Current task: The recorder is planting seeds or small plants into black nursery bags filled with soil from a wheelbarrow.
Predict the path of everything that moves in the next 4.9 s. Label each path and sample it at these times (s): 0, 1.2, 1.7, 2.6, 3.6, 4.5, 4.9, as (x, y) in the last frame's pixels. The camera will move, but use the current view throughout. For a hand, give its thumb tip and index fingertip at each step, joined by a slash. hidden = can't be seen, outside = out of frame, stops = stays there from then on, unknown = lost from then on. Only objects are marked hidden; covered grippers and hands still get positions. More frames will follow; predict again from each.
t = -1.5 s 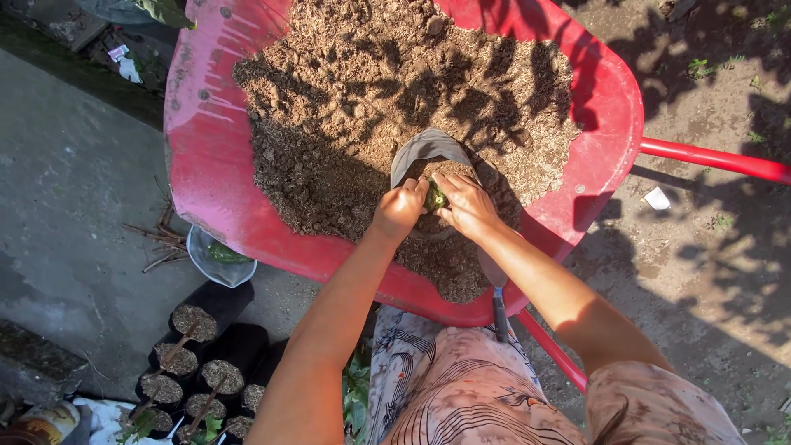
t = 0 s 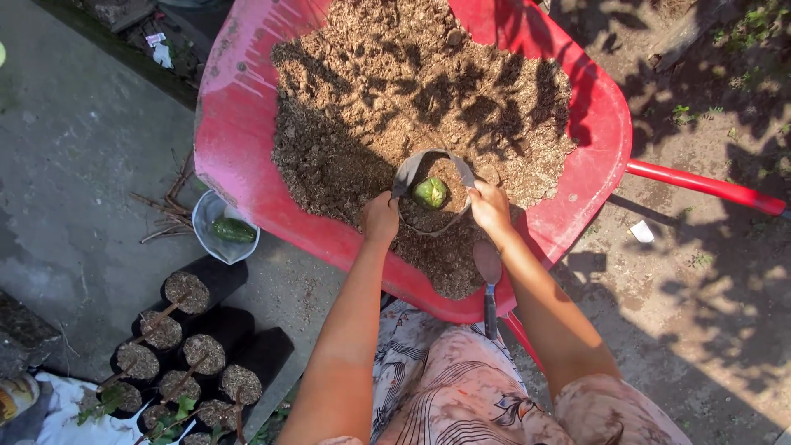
black nursery bag with soil: (434, 193) (357, 284) (296, 295) stops
green chayote fruit: (430, 193) (355, 286) (295, 295) stops
left hand: (393, 191)/(390, 195) (317, 319)/(322, 336) (271, 321)/(277, 331) (292, 313)/(264, 295) (300, 309)/(286, 294) (299, 306)/(282, 293) (297, 307)/(277, 294)
right hand: (470, 179)/(469, 182) (400, 255)/(415, 270) (317, 270)/(331, 276) (296, 304)/(281, 280) (296, 303)/(275, 286) (303, 305)/(284, 283) (298, 307)/(273, 284)

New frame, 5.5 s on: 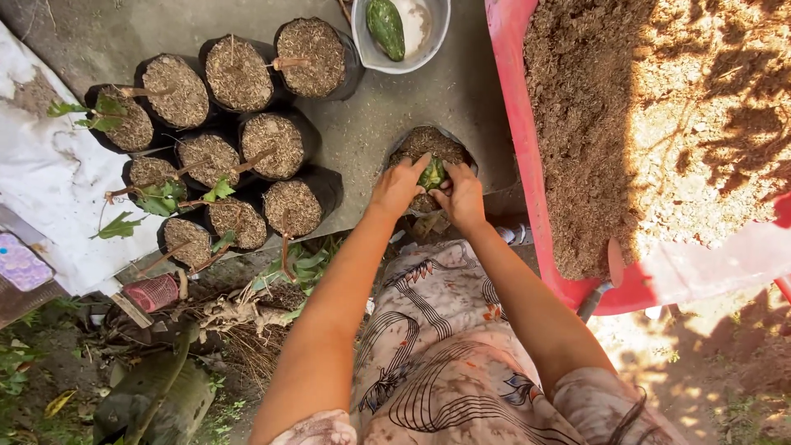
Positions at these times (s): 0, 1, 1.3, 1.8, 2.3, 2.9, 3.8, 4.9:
green chayote fruit: (431, 173) (433, 174) (430, 178) (416, 183) stops
metal hand trowel with dark handle: (607, 283) (607, 283) (607, 283) (607, 283) (581, 282) (600, 246) (618, 217) (479, 181)
left hand: (420, 189)/(426, 153) (427, 194)/(422, 163) (427, 199)/(421, 170) (414, 207)/(407, 167) (382, 240)/(368, 217) (415, 236)/(393, 207) (419, 241)/(403, 220) (385, 248)/(367, 232)
right hand: (434, 197)/(439, 166) (439, 191)/(440, 160) (438, 198)/(440, 166) (498, 205)/(516, 185) (550, 299)/(583, 304) (591, 260)/(580, 267) (624, 249)/(611, 253) (486, 210)/(494, 195)

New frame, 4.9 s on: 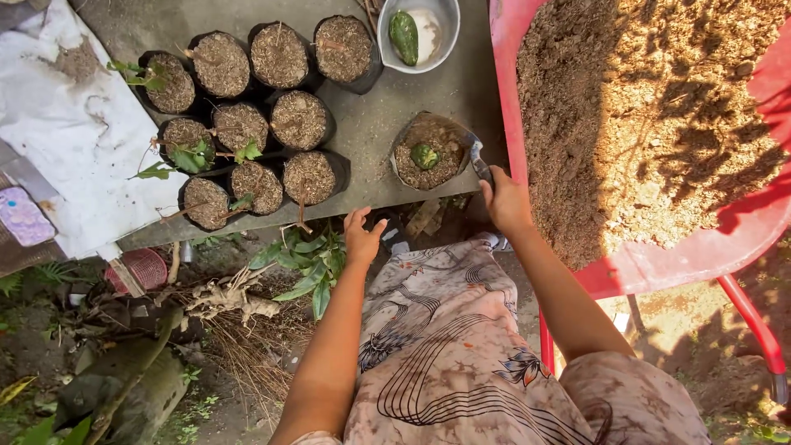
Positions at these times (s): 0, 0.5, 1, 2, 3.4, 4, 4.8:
metal hand trowel with dark handle: (475, 152) (496, 171) (553, 163) (575, 121) (500, 199) (421, 176) (563, 176)
left hand: (385, 221)/(368, 207) (392, 217)/(377, 202) (396, 212)/(382, 197) (406, 214)/(392, 199) (393, 207)/(375, 183) (401, 192)/(382, 160) (410, 189)/(387, 156)
right hand: (480, 180)/(487, 168) (496, 207)/(508, 191) (548, 179)/(536, 188) (573, 144)/(563, 148) (525, 231)/(517, 237) (433, 207)/(437, 203) (555, 203)/(561, 203)

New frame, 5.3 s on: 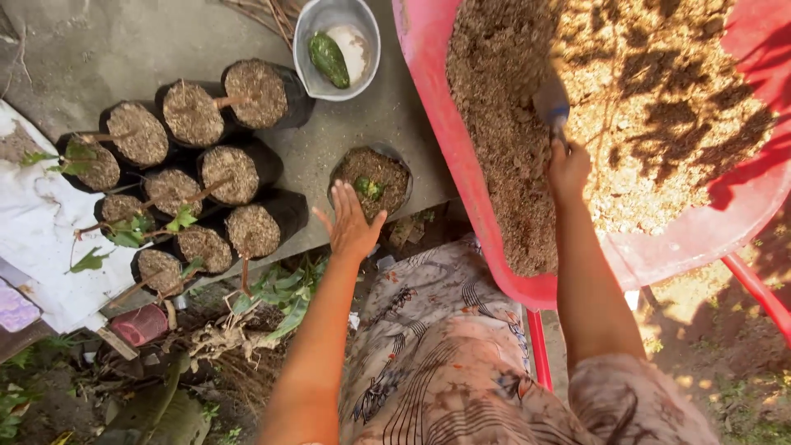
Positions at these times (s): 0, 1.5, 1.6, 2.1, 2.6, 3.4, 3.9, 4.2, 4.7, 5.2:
metal hand trowel with dark handle: (556, 114) (498, 170) (476, 174) (394, 185) (384, 167) (490, 156) (548, 102) (538, 115) (527, 162) (482, 206)
left hand: (384, 213)/(343, 182) (395, 246)/(366, 203) (393, 241)/(366, 203) (336, 177)/(329, 164) (324, 180)/(329, 169) (357, 196)/(346, 172) (347, 199)/(342, 179) (350, 198)/(346, 179) (349, 205)/(350, 185) (396, 228)/(379, 200)
right hand: (555, 140)/(552, 148) (528, 205)/(516, 206) (510, 209)/(501, 211) (422, 193)/(421, 200) (401, 159)/(412, 174) (505, 214)/(512, 197) (543, 112)/(535, 119) (553, 139)/(543, 147) (544, 189)/(531, 192) (508, 245)/(499, 255)

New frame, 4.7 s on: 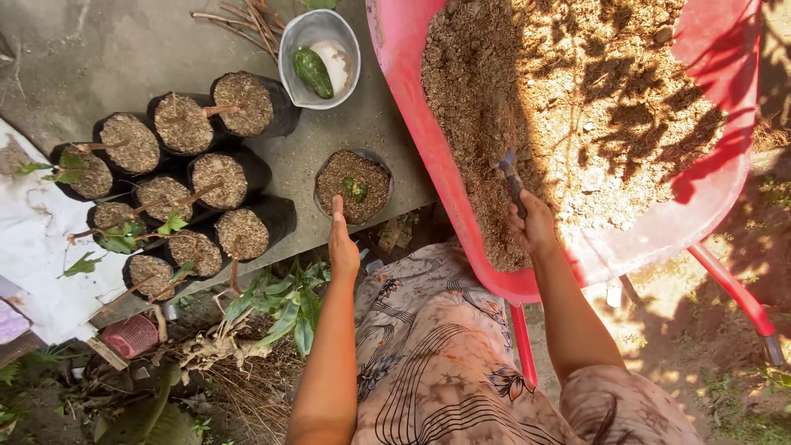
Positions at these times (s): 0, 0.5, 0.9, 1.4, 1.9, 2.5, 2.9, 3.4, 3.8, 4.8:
metal hand trowel with dark handle: (507, 166) (465, 211) (409, 231) (399, 222) (393, 228) (491, 197) (478, 187) stops
left hand: (336, 213)/(337, 195) (385, 235)/(367, 209) (387, 246)/(381, 218) (384, 243)/(380, 218) (375, 238)/(368, 212) (361, 236)/(343, 208) (341, 223)/(343, 184) (357, 226)/(343, 196) (357, 233)/(346, 203) (350, 232)/(330, 189)
right hand: (524, 190)/(513, 194) (492, 245)/(484, 255) (438, 257)/(432, 264) (404, 250)/(403, 248) (388, 270)/(400, 252) (489, 227)/(507, 218) (354, 211)/(347, 187) (370, 219)/(367, 191) (369, 223)/(364, 196) (379, 208)/(365, 182)

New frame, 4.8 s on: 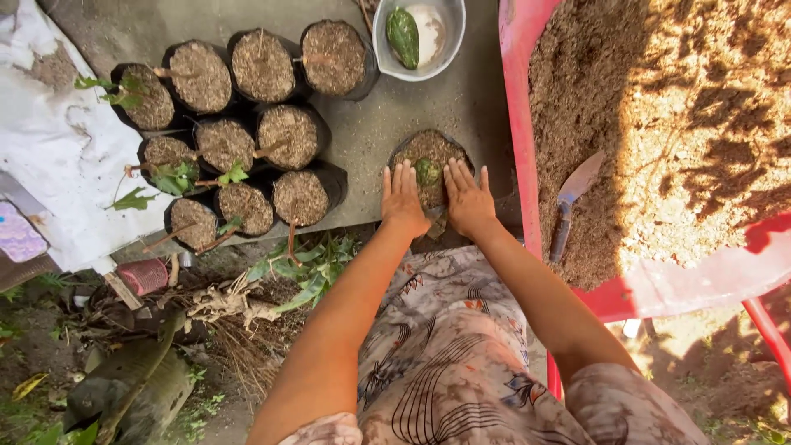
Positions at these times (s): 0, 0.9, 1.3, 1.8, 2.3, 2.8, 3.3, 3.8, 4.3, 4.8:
left hand: (420, 215)/(410, 164) (408, 180)/(423, 143) (403, 182)/(421, 154) (394, 174)/(389, 174) (390, 175)/(385, 178) (395, 171)/(393, 169) (394, 167)/(388, 173) (392, 201)/(376, 189) (390, 199)/(374, 185) (419, 181)/(421, 150)
right hand: (456, 197)/(447, 165) (444, 171)/(433, 145) (464, 170)/(453, 149) (474, 172)/(481, 184) (472, 170)/(477, 184) (477, 168)/(483, 182) (482, 160)/(490, 166) (460, 163)/(442, 155) (461, 166)/(447, 144) (432, 181)/(440, 154)

